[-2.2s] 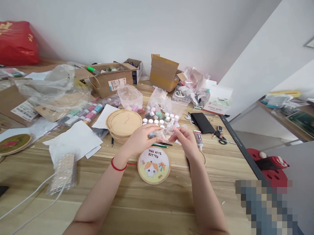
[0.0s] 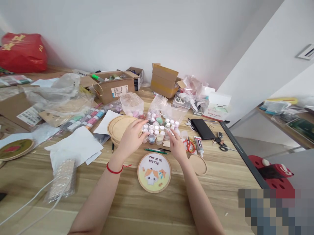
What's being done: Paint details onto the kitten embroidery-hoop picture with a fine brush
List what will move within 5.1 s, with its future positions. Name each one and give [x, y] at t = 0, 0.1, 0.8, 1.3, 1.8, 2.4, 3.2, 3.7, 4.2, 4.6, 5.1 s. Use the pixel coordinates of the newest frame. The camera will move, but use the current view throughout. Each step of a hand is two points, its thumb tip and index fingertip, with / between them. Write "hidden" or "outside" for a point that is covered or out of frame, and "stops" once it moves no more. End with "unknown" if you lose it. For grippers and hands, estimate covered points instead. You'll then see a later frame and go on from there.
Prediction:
strip of open pink, blue and yellow paint pots: [152, 139] [152, 139] [154, 137] [152, 139] [154, 140] [157, 145] [154, 141] stops
small clear plastic pot with hinged lid: hidden hidden [168, 136] [161, 139] [166, 141] [176, 145] [175, 152] [176, 154] stops
left hand: [148, 132]/[150, 121] [148, 132]/[150, 121] [158, 142]/[159, 133] [157, 141]/[157, 136] [163, 144]/[164, 133] [164, 151]/[166, 142] [163, 146]/[164, 140] [162, 145]/[163, 142] [160, 144]/[162, 141] stops
right hand: [172, 140]/[166, 131] [171, 141]/[165, 132] [172, 134]/[167, 135] [160, 144]/[157, 135] [167, 139]/[164, 136] [180, 142]/[174, 140] [183, 147]/[183, 148] [187, 148]/[184, 152] [175, 134]/[174, 134] [168, 133]/[169, 131] [169, 131]/[169, 130]

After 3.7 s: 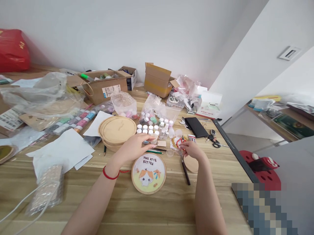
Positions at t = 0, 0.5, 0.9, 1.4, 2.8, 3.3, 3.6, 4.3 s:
small clear glass vial: [162, 135] [162, 135] [162, 135] [163, 134] [172, 140] [168, 143] [161, 151] [157, 154]
small grey vial stopper: hidden hidden hidden hidden [174, 127] [167, 129] [160, 135] [156, 136]
left hand: [155, 145]/[157, 142] [153, 144]/[155, 141] [152, 145]/[154, 141] [152, 143]/[154, 140] [174, 150]/[167, 139] [157, 131]/[159, 125] [162, 134]/[165, 124] [162, 134]/[163, 121]
right hand: [181, 147]/[179, 150] [169, 134]/[168, 134] [162, 132]/[163, 131] [163, 130]/[163, 130] [168, 143]/[166, 137] [164, 145]/[164, 138] [157, 152]/[155, 143] [153, 152]/[149, 148]

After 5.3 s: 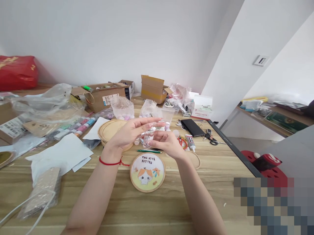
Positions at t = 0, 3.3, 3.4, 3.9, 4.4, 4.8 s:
white tissue: [60, 155] hidden [95, 129] [116, 147] [118, 148] [120, 148]
small clear glass vial: [148, 138] [143, 138] [138, 140] [133, 143] [134, 146] [134, 152]
small grey vial stopper: [153, 129] [142, 130] [137, 132] [131, 136] hidden hidden
right hand: [148, 144]/[144, 140] [140, 146]/[140, 139] [137, 148]/[136, 140] [131, 150]/[128, 142] [132, 150]/[128, 147] [133, 156]/[131, 157]

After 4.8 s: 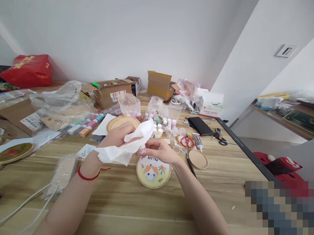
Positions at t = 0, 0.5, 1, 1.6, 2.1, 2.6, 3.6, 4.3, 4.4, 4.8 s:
white tissue: [128, 145] [134, 148] [140, 145] [136, 142] [117, 126] [122, 132] [131, 144] [128, 150] [129, 150] [135, 149]
small clear glass vial: [141, 149] hidden hidden hidden [136, 144] [138, 144] [143, 142] [140, 142] [140, 142] [145, 143]
left hand: [139, 136]/[131, 141] [139, 137]/[129, 146] [142, 135]/[132, 139] [140, 132]/[125, 142] [116, 119]/[115, 119] unknown
right hand: [140, 154]/[138, 154] [138, 157]/[136, 153] [139, 149]/[138, 145] [137, 150]/[136, 143] [132, 154]/[136, 143] [135, 150]/[135, 142] [137, 145]/[144, 141] [135, 147]/[139, 139] [136, 146]/[141, 140] [138, 145]/[142, 138]

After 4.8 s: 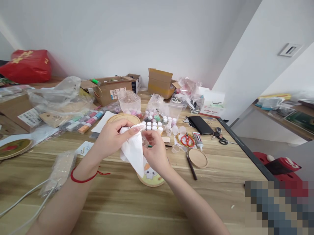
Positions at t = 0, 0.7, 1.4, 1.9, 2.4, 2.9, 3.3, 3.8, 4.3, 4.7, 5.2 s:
white tissue: [134, 147] [121, 149] [127, 143] [132, 138] [118, 132] [117, 119] [119, 119] stops
small clear glass vial: [145, 140] [136, 143] [139, 140] [143, 135] [150, 131] [180, 136] [187, 144] [186, 150] stops
small grey vial stopper: hidden hidden hidden hidden [123, 117] [116, 116] [118, 115] stops
left hand: [140, 128]/[135, 133] [129, 128]/[130, 129] [135, 126]/[139, 125] [137, 125]/[139, 124] [118, 115]/[122, 114] [113, 117]/[117, 112] [115, 116]/[121, 110] stops
right hand: [138, 143]/[142, 135] [137, 144]/[135, 140] [143, 134]/[136, 141] [139, 141]/[143, 134] [156, 127]/[151, 127] [180, 140]/[180, 136] [189, 151]/[192, 146] [188, 154]/[189, 149] stops

